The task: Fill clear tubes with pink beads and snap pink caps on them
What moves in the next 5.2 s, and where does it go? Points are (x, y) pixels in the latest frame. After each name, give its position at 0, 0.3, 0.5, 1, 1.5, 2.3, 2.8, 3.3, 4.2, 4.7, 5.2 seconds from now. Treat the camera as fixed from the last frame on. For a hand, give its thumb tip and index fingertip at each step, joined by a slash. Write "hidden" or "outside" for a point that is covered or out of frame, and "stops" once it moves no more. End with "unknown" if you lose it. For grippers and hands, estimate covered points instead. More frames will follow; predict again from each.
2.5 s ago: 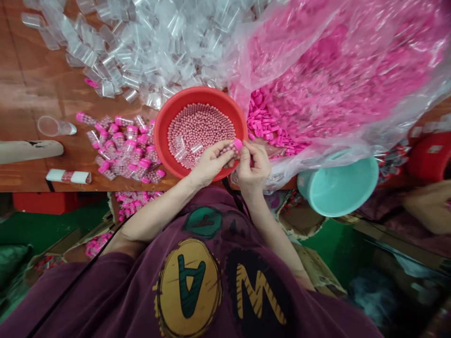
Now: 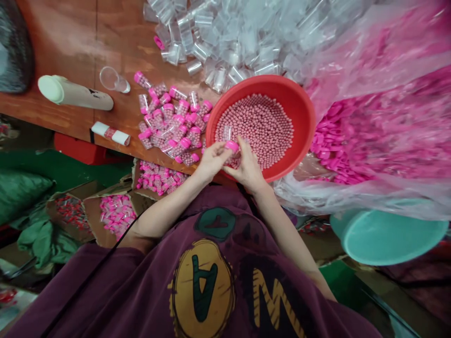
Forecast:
clear tube with pink beads: (232, 156) (170, 121) hidden hidden hidden hidden hidden hidden hidden hidden hidden
clear plastic tube: (240, 146) (239, 146) (243, 144) (263, 149) (247, 129) (290, 150) (278, 158) (273, 158) (264, 157) (273, 160) (274, 162)
pink cap: hidden hidden hidden hidden hidden (320, 150) (300, 144) (288, 151) (292, 152) (280, 150) (275, 153)
left hand: (237, 146)/(231, 144) (195, 127)/(193, 118) (235, 147)/(243, 144) (263, 156)/(262, 145) (243, 138)/(246, 135) (286, 157)/(288, 147) (273, 146)/(280, 156) (275, 152)/(271, 156) (265, 144)/(272, 154) (281, 150)/(278, 154) (282, 153)/(275, 155)
right hand: (224, 162)/(235, 138) (237, 148)/(243, 135) (239, 147)/(239, 141) (264, 152)/(260, 149) (297, 160)/(287, 161) (324, 147)/(319, 150) (311, 146)/(299, 136) (283, 155)/(282, 144) (290, 156)/(284, 146) (288, 154)/(279, 147) (278, 164)/(271, 151)

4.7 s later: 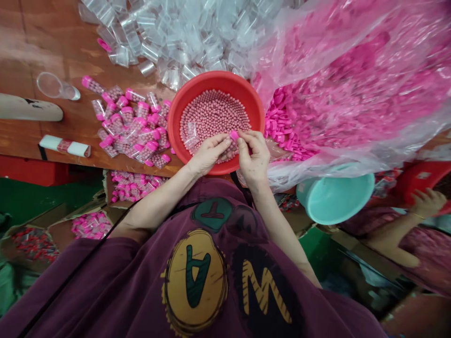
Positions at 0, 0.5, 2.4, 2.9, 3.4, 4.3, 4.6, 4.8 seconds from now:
clear plastic tube: (230, 146) (229, 147) (131, 118) hidden hidden hidden hidden hidden
clear plastic tube: hidden hidden hidden hidden (211, 126) (212, 140) (204, 118) (213, 115)
left hand: (235, 136)/(237, 141) (236, 139)/(234, 142) (140, 112)/(142, 114) unknown
right hand: (241, 139)/(233, 134) (234, 149)/(228, 138) unknown

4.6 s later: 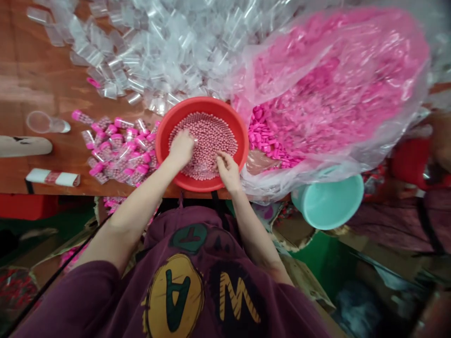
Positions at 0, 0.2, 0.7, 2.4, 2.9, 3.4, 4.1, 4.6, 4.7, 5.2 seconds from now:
clear plastic tube: (191, 137) (200, 133) (220, 149) (145, 207) (157, 196) (167, 186) (193, 181) (219, 166) (220, 164) (222, 162)
pink cap: hidden hidden hidden hidden hidden (166, 170) (200, 168) (220, 155) (221, 153) (230, 157)
left hand: (189, 142)/(192, 143) (200, 139)/(203, 140) (226, 156)/(225, 143) (143, 191)/(156, 188) unknown
right hand: (217, 156)/(216, 152) (256, 155)/(252, 153) (254, 141)/(254, 137) unknown

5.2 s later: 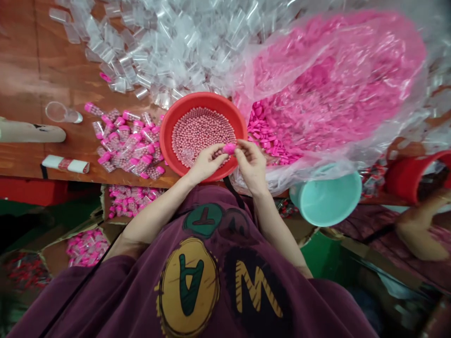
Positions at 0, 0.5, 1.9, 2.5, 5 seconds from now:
clear plastic tube: (221, 152) (226, 160) hidden (135, 140) hidden
left hand: (231, 154)/(230, 151) (239, 164)/(230, 162) unknown
right hand: (237, 150)/(237, 142) (217, 165)/(228, 154) (191, 154)/(188, 148) (195, 154)/(193, 150) unknown

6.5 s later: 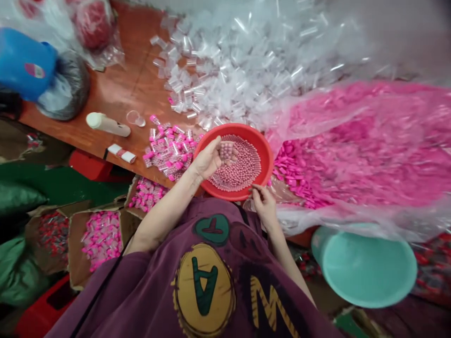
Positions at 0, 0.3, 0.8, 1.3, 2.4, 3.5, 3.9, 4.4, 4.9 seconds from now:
clear plastic tube: (226, 150) (234, 165) (238, 163) (243, 173) (219, 180) (214, 186) (216, 184) (212, 182) (212, 186)
pink cap: hidden hidden hidden (264, 167) (221, 176) (220, 182) (220, 179) (218, 179) (219, 184)
left hand: (223, 136)/(235, 144) (240, 159)/(239, 161) (236, 151)/(245, 155) (243, 175)/(249, 166) (221, 176)/(224, 173) (220, 186)/(219, 183) (222, 181)/(220, 181) (219, 181)/(218, 180) (218, 186)/(220, 183)
right hand: (253, 190)/(250, 185) (285, 187)/(281, 183) (272, 176)/(275, 175) (267, 173)/(264, 163) (225, 179)/(222, 172) (214, 191)/(218, 172) (213, 191)/(220, 169) (212, 191)/(216, 172) (219, 183)/(221, 178)

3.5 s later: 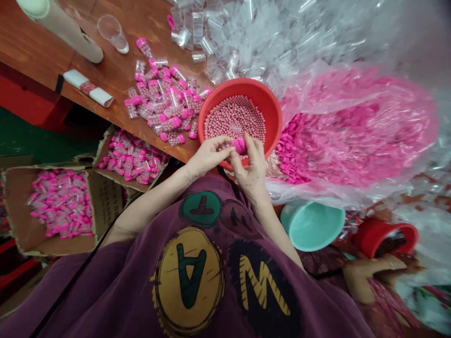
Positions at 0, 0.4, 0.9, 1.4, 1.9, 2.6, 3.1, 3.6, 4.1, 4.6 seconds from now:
clear plastic tube: (232, 148) (230, 147) (224, 145) (226, 149) (225, 147) (231, 150) (236, 152) (233, 159) (234, 156) (242, 154)
pink cap: (240, 145) (236, 142) (233, 142) (235, 147) (234, 145) (237, 146) (244, 152) (241, 158) (239, 150) (247, 148)
left hand: (241, 148)/(237, 146) (243, 143)/(237, 144) (237, 144)/(232, 143) (236, 149)/(234, 147) (236, 149)/(235, 146) (247, 148)/(240, 149) (241, 155)/(243, 153) (239, 161)/(241, 160) (244, 150)/(240, 154) (248, 152)/(246, 148)
right hand: (231, 153)/(240, 132) (222, 156)/(236, 131) (222, 155)/(230, 134) (238, 145)/(236, 142) (238, 148)/(232, 140) (223, 157)/(237, 141) (234, 157)/(246, 144) (233, 161)/(238, 154) (224, 158)/(237, 148) (237, 159)/(248, 144)

